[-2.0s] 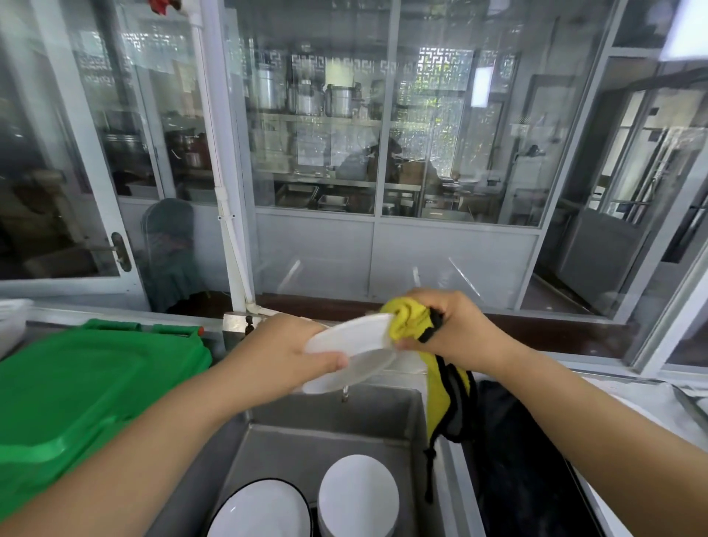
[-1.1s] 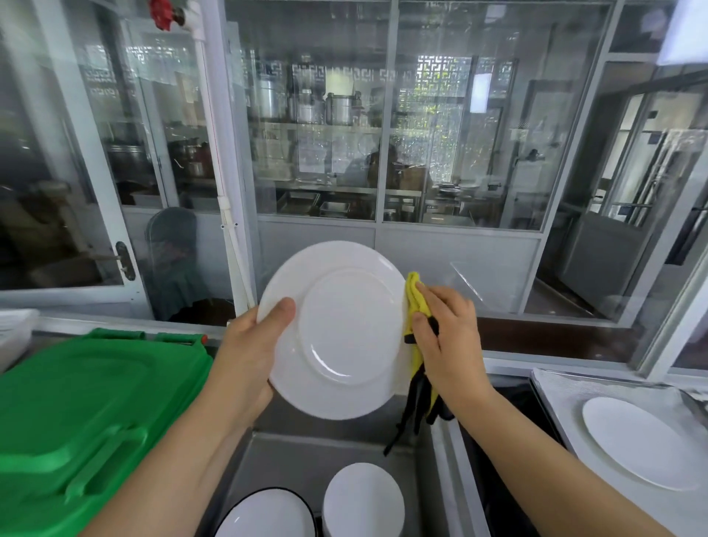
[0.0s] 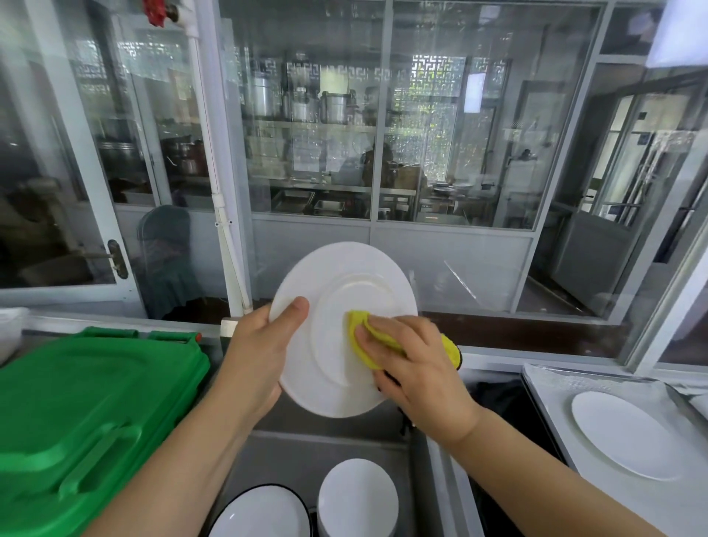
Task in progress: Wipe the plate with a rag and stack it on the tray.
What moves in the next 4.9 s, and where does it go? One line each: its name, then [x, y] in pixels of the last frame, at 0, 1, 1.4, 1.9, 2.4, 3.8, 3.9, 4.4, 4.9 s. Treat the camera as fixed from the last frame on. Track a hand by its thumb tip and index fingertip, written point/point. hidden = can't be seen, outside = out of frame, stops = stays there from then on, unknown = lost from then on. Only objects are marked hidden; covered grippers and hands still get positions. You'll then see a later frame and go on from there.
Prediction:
yellow rag with black trim: [382, 335] [402, 337] [410, 325] [397, 293] [422, 318] [394, 381] [385, 375] [361, 375] [347, 434]
white plate: [343, 330] [342, 323] [348, 350] [350, 321] [351, 320] [336, 303] [329, 305] [310, 338] [313, 349]
left hand: [301, 298]/[313, 300] [305, 309]/[318, 294] [333, 326]/[335, 312] [332, 288]/[339, 282] [333, 304]/[330, 288] [282, 295]/[298, 297] [272, 298]/[290, 299] [254, 315]/[257, 311] [265, 316]/[268, 319]
right hand: [374, 354]/[360, 326] [403, 277]/[398, 253] [382, 306]/[389, 264] [385, 256]/[374, 221] [408, 282]/[418, 238] [303, 369]/[287, 333] [299, 378]/[277, 353] [349, 333]/[356, 298] [354, 403]/[327, 371]

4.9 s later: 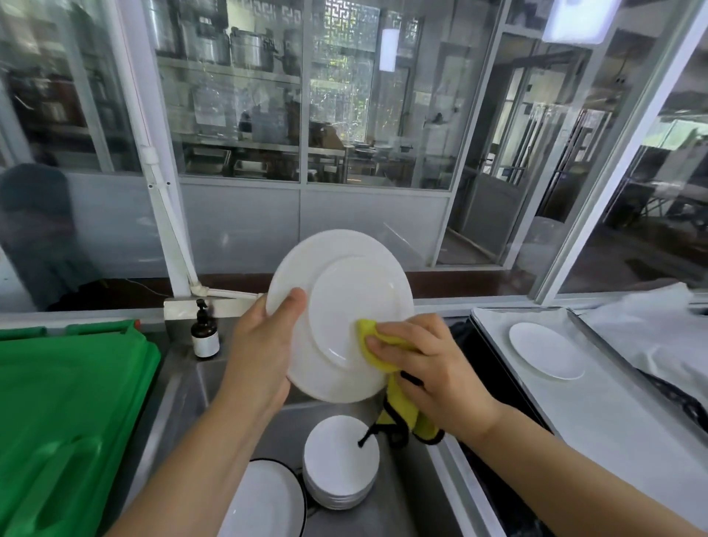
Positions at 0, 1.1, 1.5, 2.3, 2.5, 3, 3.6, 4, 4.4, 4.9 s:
yellow rag with black trim: [400, 390] [665, 397] [683, 401] [668, 407] [668, 406] [665, 402] [521, 363] [407, 414] [380, 447] [380, 441]
white plate: [340, 316] [554, 325] [547, 339] [541, 349] [540, 350] [534, 347] stops
left hand: [297, 286]/[308, 289] [575, 316]/[575, 314] [570, 358]/[571, 353] [573, 387]/[564, 365] [575, 386]/[565, 364] [582, 370]/[565, 355] [426, 391]/[422, 390] [322, 449]/[321, 455] [317, 455]/[307, 459] [315, 457]/[311, 464]
right hand: [397, 361]/[370, 335] [657, 370]/[652, 351] [677, 382]/[678, 361] [656, 389]/[659, 370] [656, 392]/[661, 369] [650, 387]/[657, 364] [512, 345]/[511, 326] [400, 397]/[395, 376] [376, 431]/[370, 411] [377, 424]/[371, 404]

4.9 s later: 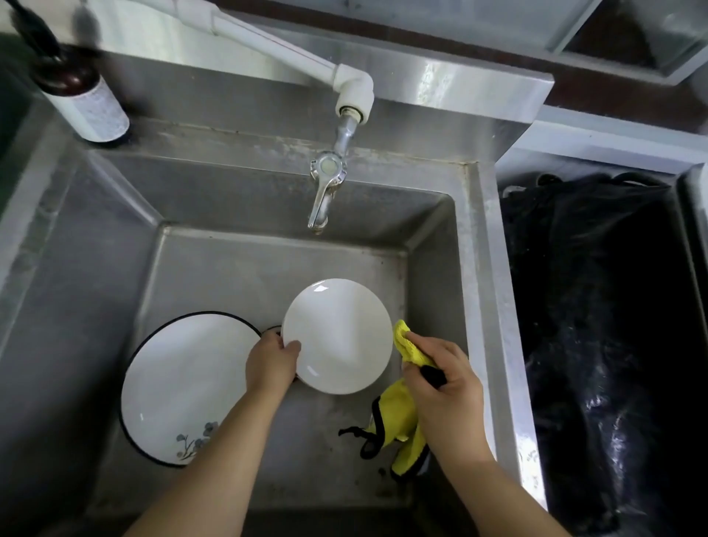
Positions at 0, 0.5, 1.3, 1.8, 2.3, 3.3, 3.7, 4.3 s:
yellow rag with black trim: [399, 410] [430, 416] outside hidden hidden hidden hidden hidden
left hand: [295, 343]/[289, 351] [298, 321]/[301, 326] unknown
right hand: [403, 365]/[404, 336] [435, 367]/[439, 338] unknown

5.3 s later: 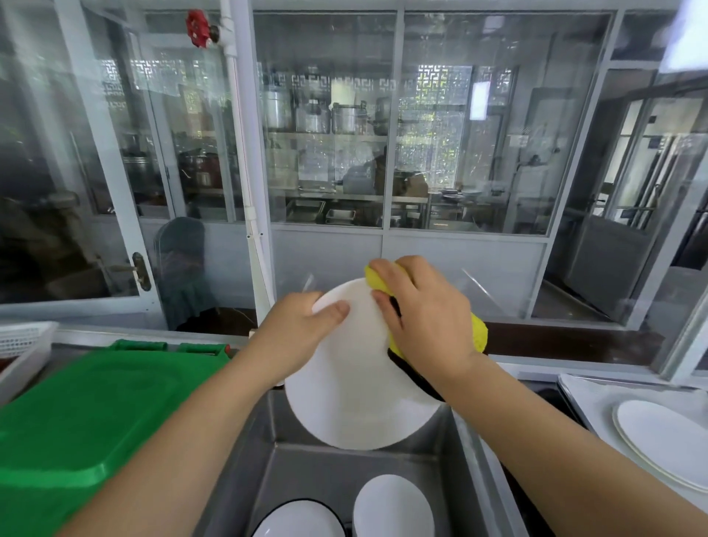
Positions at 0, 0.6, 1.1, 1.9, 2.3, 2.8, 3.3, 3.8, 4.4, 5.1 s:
yellow rag with black trim: [400, 338] [430, 334] [470, 313] [425, 344] [465, 299] [410, 362] [419, 364] [468, 335] [483, 347] [486, 364]
white plate: [363, 363] [378, 337] [387, 369] [363, 313] [359, 320] [358, 299] [355, 286] [355, 288] [372, 309] [377, 318]
left hand: [347, 296]/[345, 320] [341, 311]/[350, 320] [356, 305]/[350, 345] [300, 280]/[321, 297] [294, 281]/[313, 296] [288, 273]/[306, 283] [283, 266]/[302, 268] [291, 256]/[299, 257] [314, 303]/[324, 298] [334, 338]/[337, 315]
right hand: [376, 289]/[374, 270] [432, 271]/[435, 243] [379, 293]/[375, 263] [351, 360]/[330, 330] [402, 291]/[388, 268] [340, 380]/[309, 361] [336, 377]/[325, 338] [397, 317]/[382, 313] [414, 344]/[401, 339] [405, 361]/[394, 356]

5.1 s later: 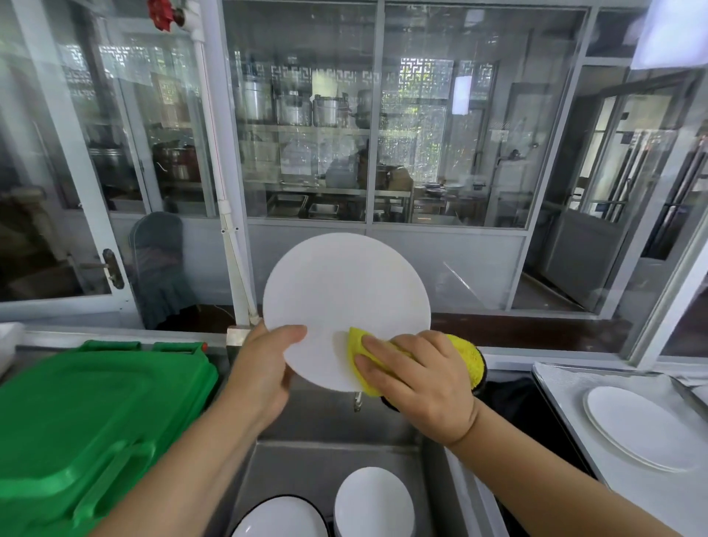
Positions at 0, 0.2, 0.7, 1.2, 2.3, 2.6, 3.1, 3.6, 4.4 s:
yellow rag with black trim: [454, 357] [457, 341] [437, 388] [417, 342] [417, 342] [389, 334] [368, 326] [377, 348] [409, 338]
white plate: [346, 312] [333, 350] [345, 341] [344, 354] [344, 330] [323, 319] [328, 323] [331, 319] [343, 335]
left hand: [304, 333]/[306, 310] [283, 349]/[294, 327] [328, 356]/[331, 329] [332, 341]/[330, 341] [307, 300]/[313, 302] [283, 291]/[292, 290] [288, 291]/[294, 291] [293, 293]/[299, 294] [298, 322]/[310, 313]
right hand: [375, 355]/[363, 351] [393, 352]/[381, 348] [406, 357]/[391, 341] [394, 318]/[402, 276] [341, 333]/[333, 304] [385, 329]/[369, 312] [365, 321]/[350, 310] [371, 311]/[365, 285] [405, 286]/[408, 260]

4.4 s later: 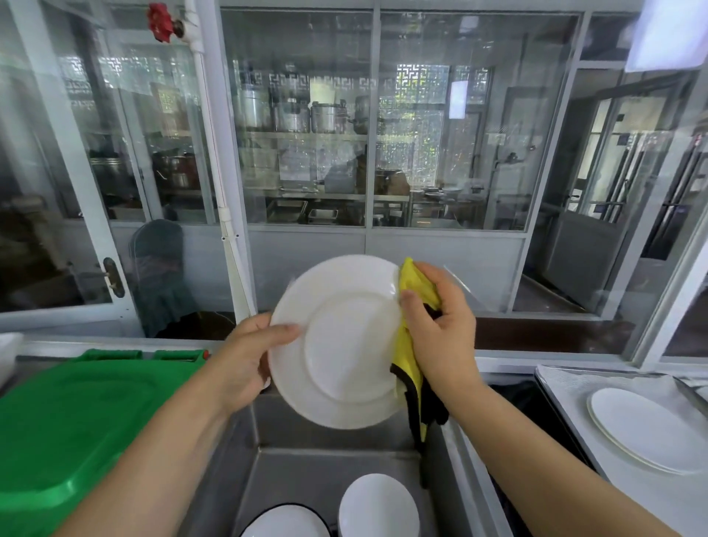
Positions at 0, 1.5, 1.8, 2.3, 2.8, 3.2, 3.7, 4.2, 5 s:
yellow rag with black trim: [412, 343] [345, 381] [329, 390] [429, 416] [695, 501] outside outside outside outside
white plate: [346, 341] [275, 322] [269, 332] [342, 351] [574, 398] outside [691, 408] [682, 414] [691, 404]
left hand: [301, 328]/[312, 319] [235, 315]/[261, 319] [229, 326]/[259, 331] [301, 329]/[314, 333] [524, 363]/[524, 364] [687, 404]/[682, 408] [638, 467]/[662, 445] [698, 469]/[677, 441] [633, 455]/[633, 437]
right hand: [407, 291]/[410, 265] [262, 374]/[257, 335] [255, 393]/[227, 373] [423, 402]/[414, 372] [690, 465]/[683, 431] outside outside outside outside

